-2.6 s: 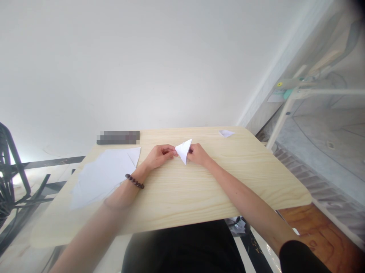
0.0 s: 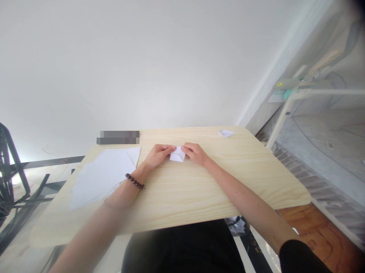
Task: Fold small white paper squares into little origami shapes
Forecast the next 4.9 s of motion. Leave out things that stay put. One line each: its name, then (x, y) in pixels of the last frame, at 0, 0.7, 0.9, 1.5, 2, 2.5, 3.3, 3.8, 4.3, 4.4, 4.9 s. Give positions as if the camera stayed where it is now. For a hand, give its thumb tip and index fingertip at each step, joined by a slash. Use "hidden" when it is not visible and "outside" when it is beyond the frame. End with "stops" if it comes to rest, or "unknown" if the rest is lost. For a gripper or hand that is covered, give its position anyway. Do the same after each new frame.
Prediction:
left hand: (176, 148)/(179, 154) (175, 148)/(177, 151) (175, 148)/(177, 145) (175, 150)/(175, 145) (176, 154)/(176, 149) (176, 155)/(177, 149) (175, 156)/(177, 148) (175, 154)/(175, 148) (175, 153)/(173, 149) (175, 153)/(173, 149) (175, 153)/(170, 153)
right hand: (183, 148)/(189, 156) (181, 150)/(188, 157) (182, 149)/(188, 155) (182, 148)/(186, 154) (182, 151)/(185, 152) (182, 151)/(184, 151) (182, 151)/(178, 148) stops

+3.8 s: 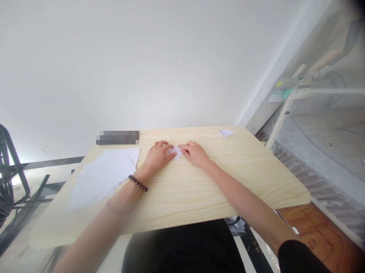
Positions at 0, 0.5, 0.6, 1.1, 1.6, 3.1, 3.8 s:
left hand: (175, 154)/(175, 148) (174, 153)/(173, 149) (174, 153)/(173, 149) (175, 153)/(170, 153) (175, 154)/(171, 153) (176, 158)/(176, 150) (175, 156)/(169, 152)

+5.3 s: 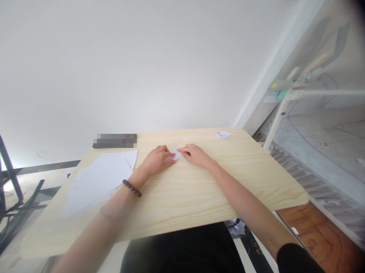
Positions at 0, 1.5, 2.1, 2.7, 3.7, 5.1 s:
left hand: (175, 161)/(176, 156) (172, 154)/(171, 157) (171, 155)/(174, 147) (173, 152)/(173, 151) (173, 153)/(173, 150) (171, 149)/(170, 151)

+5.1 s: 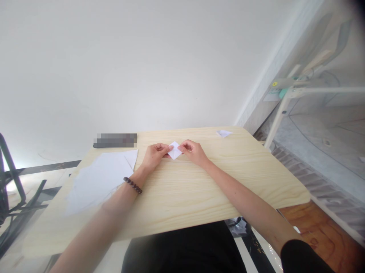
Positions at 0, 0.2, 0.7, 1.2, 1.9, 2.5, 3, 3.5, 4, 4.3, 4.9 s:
folded white origami paper: (175, 150) (175, 150) (174, 151) (174, 151) (174, 155) (174, 153) (174, 154) (174, 154) (171, 154) (172, 155) (171, 158)
right hand: (180, 148)/(181, 150) (180, 148)/(181, 150) (180, 148)/(181, 150) (179, 149)/(182, 150) (179, 153)/(182, 151) (179, 151)/(182, 149) (179, 151)/(181, 149) (179, 152)/(181, 150) (178, 154)/(181, 156) (179, 155)/(182, 160) (178, 158)/(184, 162)

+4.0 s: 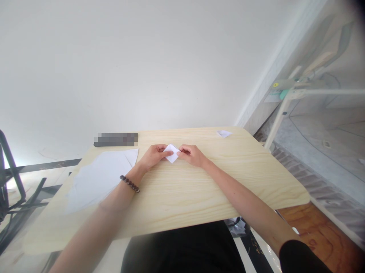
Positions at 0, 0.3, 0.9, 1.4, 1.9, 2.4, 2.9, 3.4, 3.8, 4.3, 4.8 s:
folded white origami paper: (172, 153) (172, 154) (171, 158) (172, 157) (172, 155) (173, 152) (176, 156) (175, 157) (174, 152) (173, 148) (174, 145)
left hand: (173, 153)/(174, 150) (173, 154)/(174, 152) (173, 151)/(174, 151) (171, 149)/(174, 151) (171, 148)/(175, 149) (172, 149)/(176, 147) (174, 153)/(176, 158) (173, 151)/(174, 158) (174, 150)/(175, 152) stops

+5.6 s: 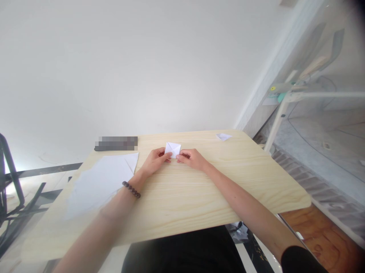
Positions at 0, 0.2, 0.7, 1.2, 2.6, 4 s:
right hand: (178, 158)/(179, 162) (178, 158)/(178, 160) (179, 155)/(178, 149) (179, 153)/(180, 156) stops

